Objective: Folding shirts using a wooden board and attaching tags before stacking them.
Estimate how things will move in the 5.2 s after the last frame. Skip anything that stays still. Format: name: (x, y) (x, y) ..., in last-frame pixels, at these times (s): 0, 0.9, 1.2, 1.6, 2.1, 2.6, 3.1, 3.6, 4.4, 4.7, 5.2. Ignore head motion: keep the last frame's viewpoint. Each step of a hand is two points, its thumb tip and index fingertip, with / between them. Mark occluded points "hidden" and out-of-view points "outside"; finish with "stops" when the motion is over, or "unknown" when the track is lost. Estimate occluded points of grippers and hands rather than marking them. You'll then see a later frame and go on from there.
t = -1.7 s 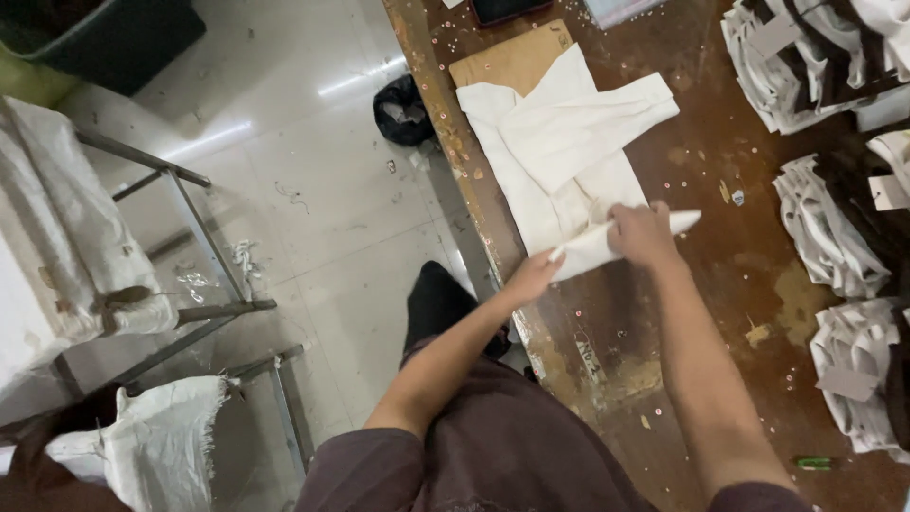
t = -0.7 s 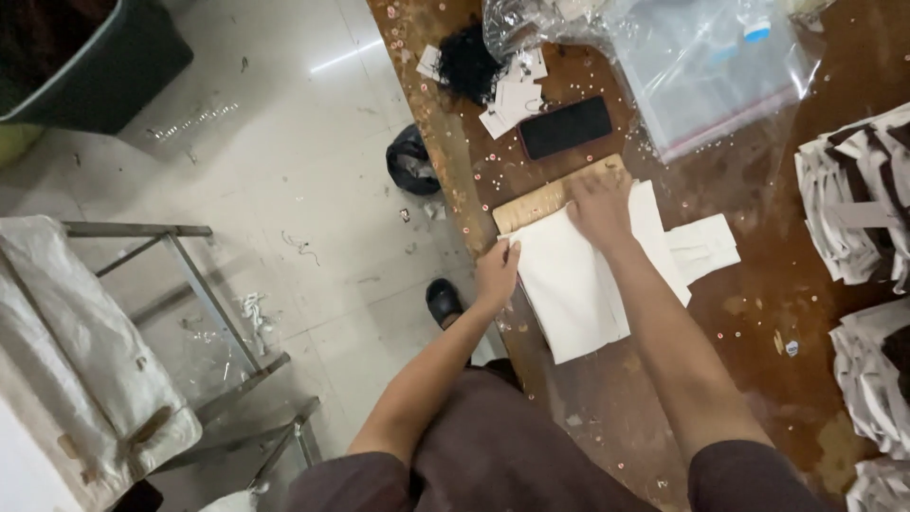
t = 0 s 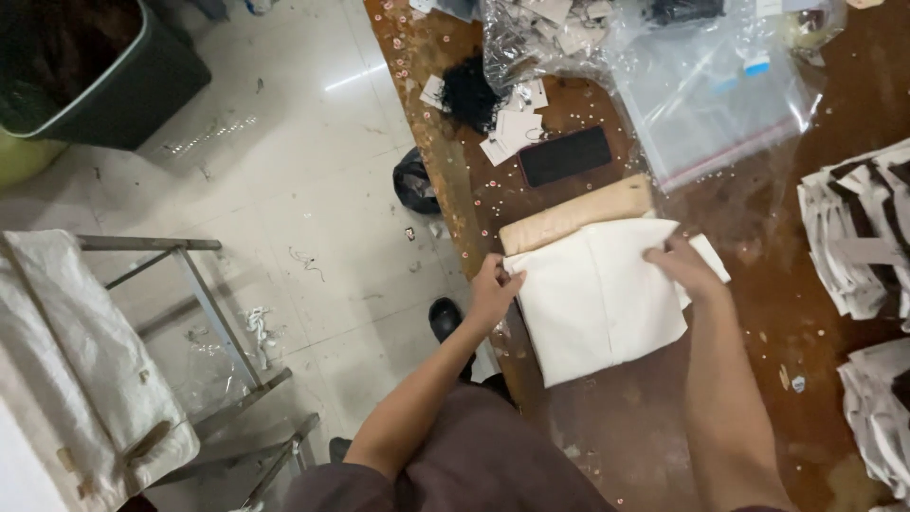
white shirt: (597, 299) (563, 278) (557, 280) (570, 290) (579, 297) (578, 315) (573, 266) (570, 247) (571, 296) (581, 339) (592, 343)
wooden folding board: (576, 216) (564, 367) (569, 382) (569, 382) (602, 403) (701, 447) (712, 424) stops
paper hang tag with string: hidden hidden hidden hidden hidden hidden hidden (519, 115) (645, 284) (609, 373) (563, 384)
left hand: (522, 270)/(509, 260) (503, 328)/(496, 316) (508, 332)/(498, 318) (515, 342)/(502, 329) (518, 357)/(510, 347) (524, 368)/(518, 370) (501, 299)/(495, 297) (503, 285)/(493, 283) (526, 355)/(522, 354) (538, 394)/(522, 372) (570, 400)/(569, 399)
right hand: (641, 252)/(656, 241) (604, 269)/(604, 249) (603, 296)/(599, 275) (599, 379)/(593, 377) (595, 436)/(591, 442) outside (558, 212)/(566, 202) (524, 133)/(539, 111) (639, 305)/(648, 296) (605, 394)/(610, 385) (607, 438)/(608, 425)

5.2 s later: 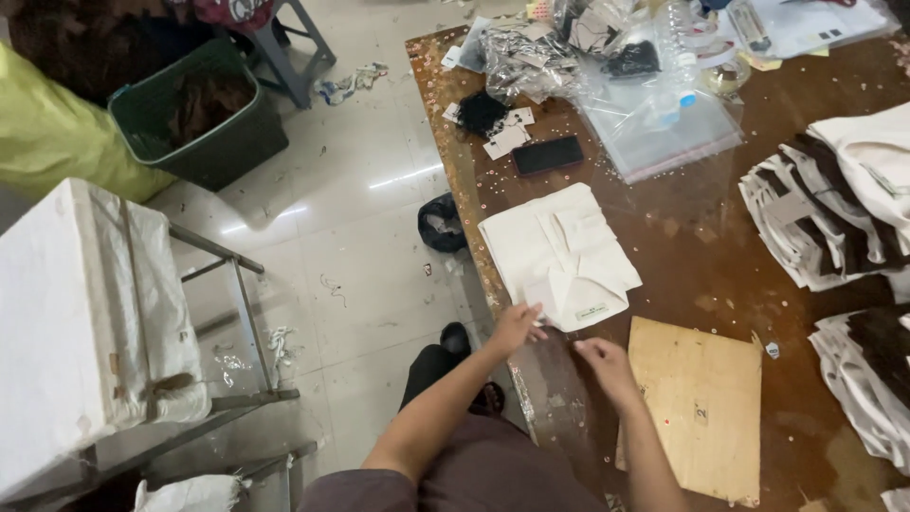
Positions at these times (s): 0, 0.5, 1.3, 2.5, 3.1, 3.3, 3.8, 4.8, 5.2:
paper hang tag with string: (537, 296) (580, 324) (644, 366) (643, 362) (643, 360) (641, 361) (624, 336) (589, 286) (572, 286)
left hand: (542, 304)/(544, 317) (575, 318)/(573, 307) (586, 315)/(583, 311) (593, 310)/(593, 298) (589, 309)/(585, 306) (589, 300)/(587, 299) (583, 278)/(573, 265) (599, 309)/(612, 292) (596, 309)/(609, 291)
right hand: (575, 343)/(578, 340) (637, 311)/(641, 312) (593, 322)/(586, 327) (590, 318)/(589, 314) (592, 319)/(589, 310) (592, 325)/(596, 314) (610, 346)/(607, 333) (600, 315)/(596, 314) (596, 317)/(592, 316)

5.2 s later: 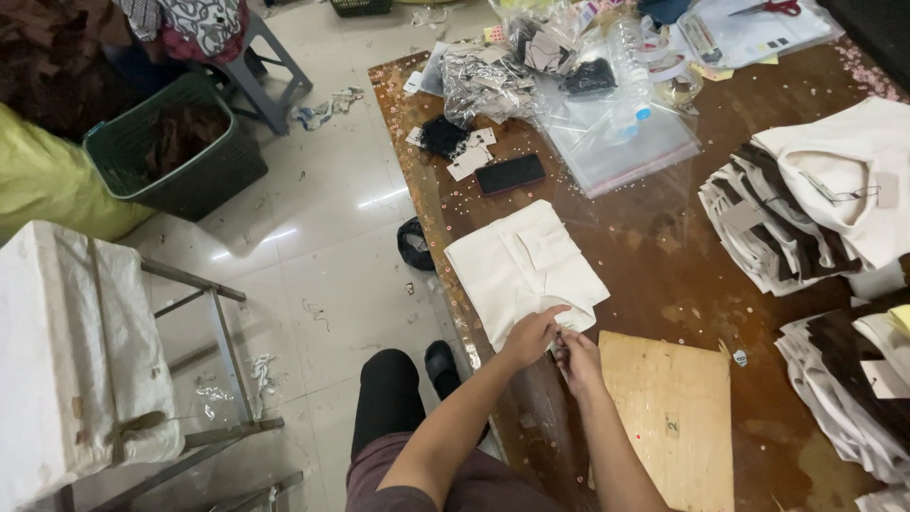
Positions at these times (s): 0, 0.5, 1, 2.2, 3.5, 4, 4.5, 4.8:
white shirt: (526, 272) (526, 273) (525, 273) (519, 257) (534, 323) (570, 277) outside (890, 146)
paper hang tag with string: (532, 306) (530, 307) (529, 306) (529, 273) (525, 338) (556, 294) (873, 187) (872, 188)
left hand: (556, 327)/(568, 309) (557, 326)/(571, 309) (562, 329)/(568, 308) (499, 316)/(507, 301) (496, 313)/(472, 289) (561, 260)/(560, 238) (874, 92)/(862, 46) (885, 138)/(888, 133)
right hand: (562, 334)/(559, 333) (562, 331)/(558, 330) (566, 332)/(561, 331) (551, 291)/(549, 265) (565, 360)/(590, 365) (606, 287)/(619, 290) outside outside

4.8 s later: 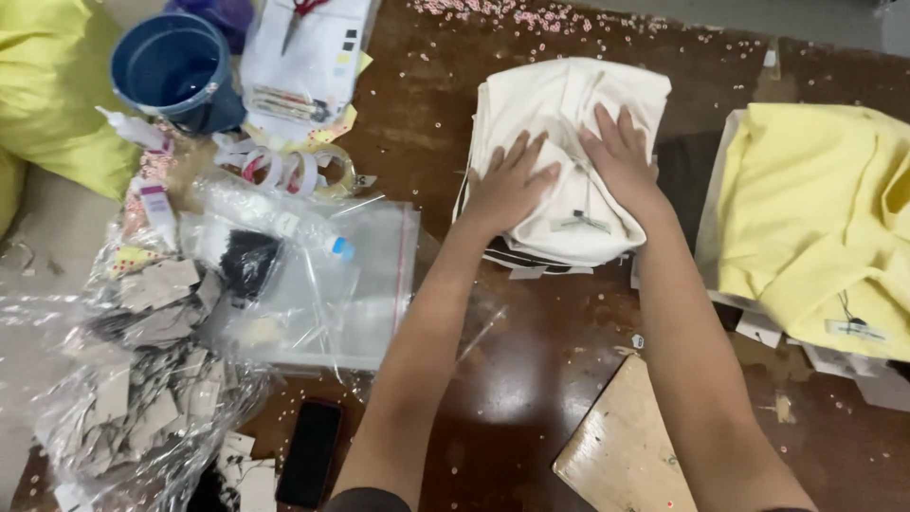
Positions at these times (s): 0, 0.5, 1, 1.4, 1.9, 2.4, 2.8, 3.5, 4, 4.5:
left hand: (563, 167)/(548, 135) (536, 215)/(512, 173) outside outside outside outside outside outside outside outside
right hand: (582, 129)/(598, 107) (650, 191)/(657, 148) outside outside outside outside outside outside outside (481, 500)/(473, 470)

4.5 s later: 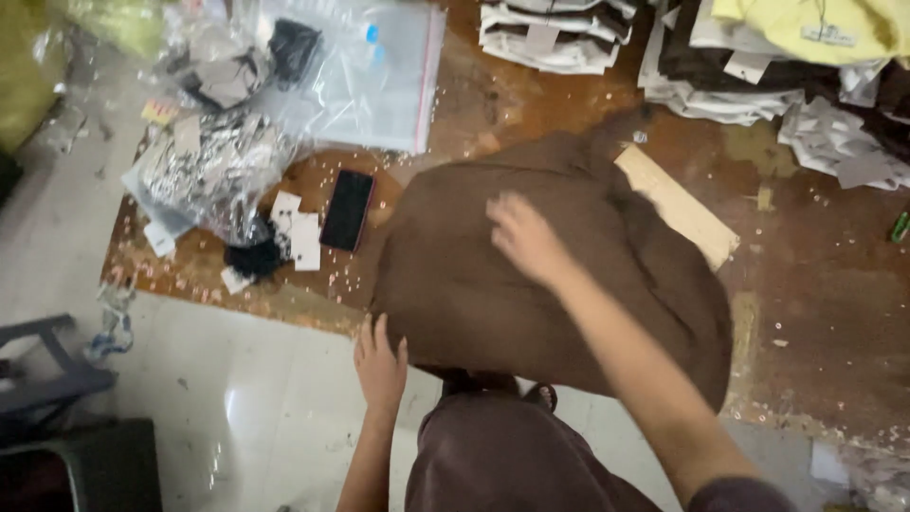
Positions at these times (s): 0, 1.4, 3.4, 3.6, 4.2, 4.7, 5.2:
wooden folding board: (678, 206) hidden (796, 271) (537, 282) (427, 238) (433, 243) (437, 240)
brown shirt: (547, 263) (560, 254) (586, 251) stops
left hand: (406, 333)/(390, 312) (609, 247)/(603, 221) (550, 237)/(552, 216) (431, 255)/(437, 237) (372, 250)/(348, 220) (446, 198)/(441, 171) (447, 193)/(442, 168)
right hand: (503, 233)/(498, 205) (726, 232)/(734, 233) (903, 349)/(893, 319) (612, 262)/(623, 247) (482, 216)/(487, 208) (441, 148)/(447, 140) (457, 122)/(460, 127)

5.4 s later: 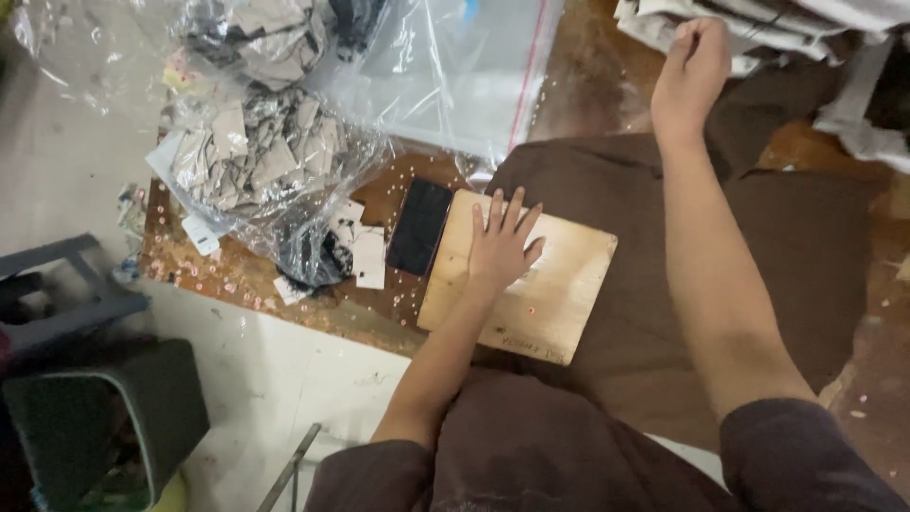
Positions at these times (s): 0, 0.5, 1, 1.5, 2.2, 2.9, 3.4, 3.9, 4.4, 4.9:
brown shirt: (661, 284) (661, 284) (661, 284) (661, 284) (661, 284) (661, 284) (661, 284) (655, 326) (676, 298) (673, 294)
left hand: (544, 238)/(540, 204) (541, 240)/(538, 206) (541, 241)/(538, 206) (542, 243)/(538, 209) (522, 367)/(531, 340) (506, 419)/(510, 400) (458, 392)/(440, 364) (469, 438)/(464, 414) (522, 327)/(488, 274) (563, 392)/(580, 368)
right hand: (681, 44)/(671, 49) (539, 176)/(543, 165) (549, 148)/(549, 147) (676, 44)/(681, 3) (589, 391)/(605, 372) (649, 480)/(673, 471) (621, 460)/(628, 447) (653, 458)/(627, 422) (788, 443)/(803, 446) (578, 384)/(600, 359)

